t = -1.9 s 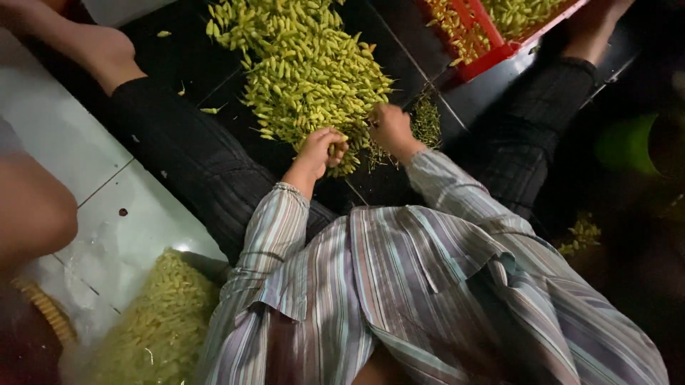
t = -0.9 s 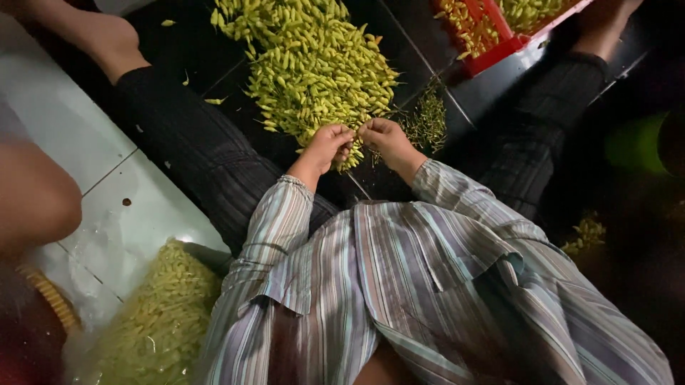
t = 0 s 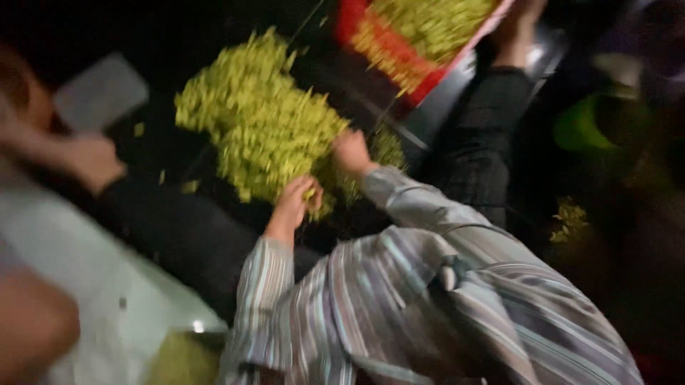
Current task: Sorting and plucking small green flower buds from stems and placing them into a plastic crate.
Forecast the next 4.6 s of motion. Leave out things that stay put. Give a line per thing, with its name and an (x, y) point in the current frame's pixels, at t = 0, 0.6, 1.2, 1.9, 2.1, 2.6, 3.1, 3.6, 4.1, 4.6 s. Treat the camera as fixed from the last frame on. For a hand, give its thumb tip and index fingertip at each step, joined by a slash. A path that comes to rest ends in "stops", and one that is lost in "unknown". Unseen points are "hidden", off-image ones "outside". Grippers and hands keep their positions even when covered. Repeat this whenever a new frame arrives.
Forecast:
small handful of green chilies: (310, 196) (304, 201) (301, 204) (297, 201) (295, 202) (298, 202) (298, 201) (302, 196) (306, 190) (290, 182)
left hand: (310, 179)/(315, 185) (312, 189)/(310, 189) (303, 188)/(301, 191) (291, 187)/(296, 189) (291, 187)/(296, 189) (296, 186)/(298, 190) (297, 180)/(301, 182) (299, 174)/(295, 169) (308, 176)/(308, 175) (286, 172)/(290, 168)
right hand: (337, 146)/(337, 147) (311, 181)/(314, 185) (341, 168)/(337, 161) (323, 171)/(324, 166) (322, 172)/(324, 168) (317, 164)/(325, 173) (302, 180)/(301, 182) (311, 176)/(307, 172) (314, 169)/(305, 170) (329, 163)/(328, 161)

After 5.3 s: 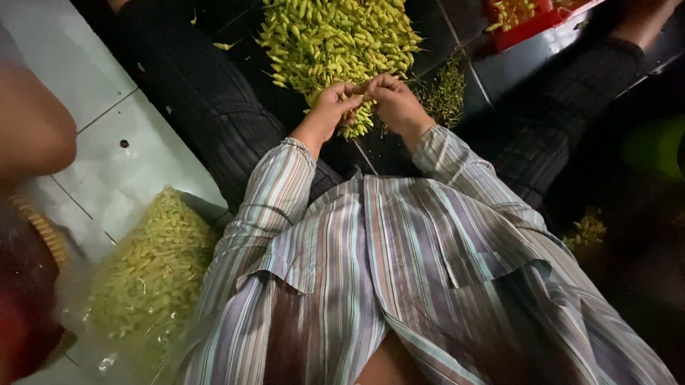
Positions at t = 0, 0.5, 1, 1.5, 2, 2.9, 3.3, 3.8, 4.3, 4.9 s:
left hand: (360, 99)/(360, 92) (362, 99)/(361, 100) (348, 84)/(353, 94) (348, 89)/(353, 93) (354, 89)/(355, 96) (346, 92)/(349, 89) (346, 89)/(348, 89) (344, 95)/(350, 91) (342, 79)/(347, 82) (350, 90)/(349, 88)
right hand: (368, 89)/(368, 87) (360, 89)/(365, 86) (400, 92)/(403, 88) (387, 95)/(387, 72) (378, 75)/(377, 78) (393, 93)/(392, 81) (378, 88)/(378, 86) (382, 75)/(379, 77) (362, 83)/(361, 77) (359, 91)/(358, 86)

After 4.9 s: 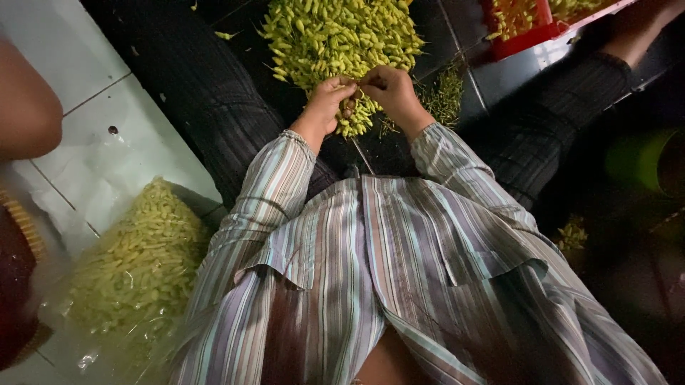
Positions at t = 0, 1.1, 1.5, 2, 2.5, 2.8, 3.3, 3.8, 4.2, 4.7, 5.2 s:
pile of green chilies: (340, 38) (340, 38) (340, 38) (340, 38) (340, 38) (340, 38) (340, 38) (340, 38) (340, 38) (340, 38) (301, 8)
small handful of green chilies: (347, 105) (335, 95) (344, 102) (343, 109) (350, 113) (348, 121) (343, 120) (332, 109) hidden hidden hidden
large scoop of green chilies: hidden hidden hidden hidden hidden hidden hidden hidden hidden (325, 55) (326, 30)
left hand: (354, 87)/(354, 85) (334, 64)/(344, 75) (350, 80)/(357, 87) (349, 87)/(356, 90) (365, 102)/(361, 98) (361, 108)/(351, 99) (358, 107)/(355, 111) (335, 88)/(338, 97) outside (239, 37)/(232, 45) (293, 25)/(277, 15)
right hand: (365, 89)/(364, 83) (384, 79)/(386, 76) (383, 80)/(383, 77) (376, 94)/(391, 86) (365, 90)/(365, 94) (365, 101)/(367, 107) (372, 87)/(375, 83) (399, 114)/(404, 105) (385, 117)/(389, 110) (388, 29)/(398, 15) outside

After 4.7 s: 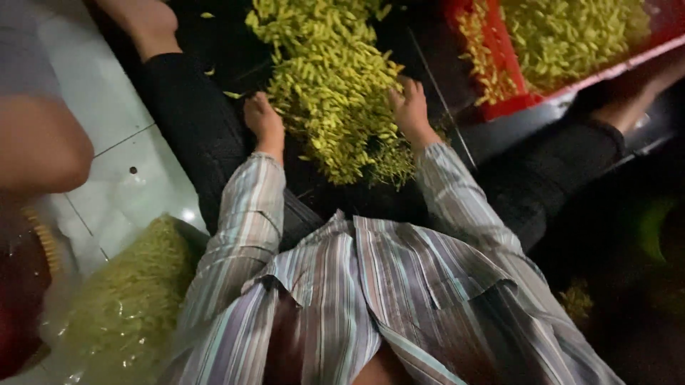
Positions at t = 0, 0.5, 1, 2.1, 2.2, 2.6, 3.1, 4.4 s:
pile of green chilies: (332, 86) (309, 74) (330, 75) (348, 150) (348, 150) (335, 108) (352, 127) (343, 132)
large scoop of green chilies: (334, 107) (337, 88) (345, 75) outside outside outside outside hidden
left hand: (258, 87)/(250, 92) (308, 82)/(294, 72) (321, 70)/(309, 65) outside outside (275, 53)/(264, 42) (316, 60)/(306, 52) (303, 187)/(286, 168)
right hand: (391, 89)/(400, 78) (353, 59)/(373, 49) (356, 49)/(364, 40) outside outside (368, 65)/(380, 33) (334, 60)/(347, 35) (430, 158)/(441, 136)

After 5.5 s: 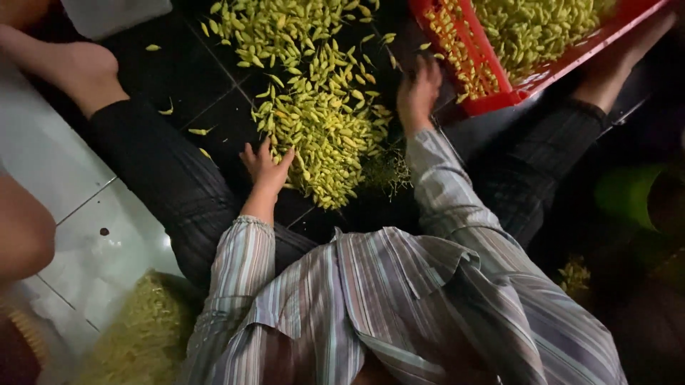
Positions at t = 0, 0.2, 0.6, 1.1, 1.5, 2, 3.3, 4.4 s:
pile of green chilies: (319, 118) (319, 118) (319, 118) (319, 118) (307, 110) (291, 108) (277, 76) (294, 96)
left hand: (293, 153)/(269, 139) (294, 155)/(272, 141) (290, 151)/(269, 142) (280, 157)/(263, 141) (282, 156)/(266, 141) (287, 153)/(271, 140) (198, 150)/(191, 131) (282, 129)/(269, 128)
right hand: (404, 76)/(418, 53) (418, 69)/(417, 47) (372, 55)/(386, 51) outside outside (259, 40)/(250, 10) (198, 94)/(175, 76) (272, 111)/(243, 98)

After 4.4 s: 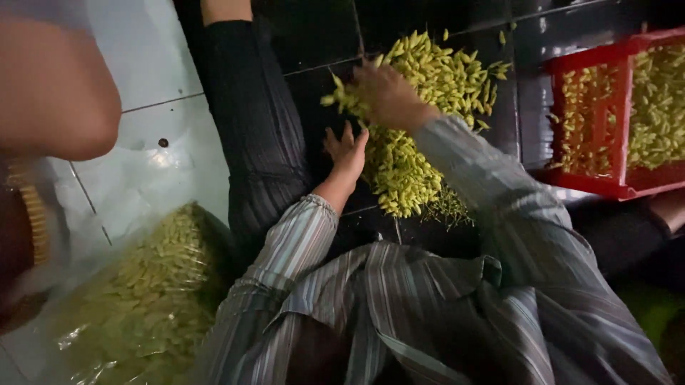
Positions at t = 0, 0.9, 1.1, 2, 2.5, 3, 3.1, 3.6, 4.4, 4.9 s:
pile of green chilies: (420, 118) (450, 140) (464, 150) (505, 206) stops
left hand: (366, 132)/(349, 123) (379, 130)/(363, 111) (389, 150)/(369, 110) (388, 185)/(380, 174) (391, 196)/(388, 183) (397, 182)/(394, 177) (394, 180)/(390, 175) (402, 183)/(399, 187) (396, 202)/(394, 196) (391, 200)/(397, 198)
right hand: (367, 111)/(347, 84) (442, 124)/(439, 104) (487, 173)/(495, 156) (429, 164)/(439, 164) (432, 165)/(434, 168) (429, 179)/(428, 180) (431, 169)/(432, 169) (404, 199)/(408, 196) (405, 207)/(409, 207) (433, 182)/(443, 177)

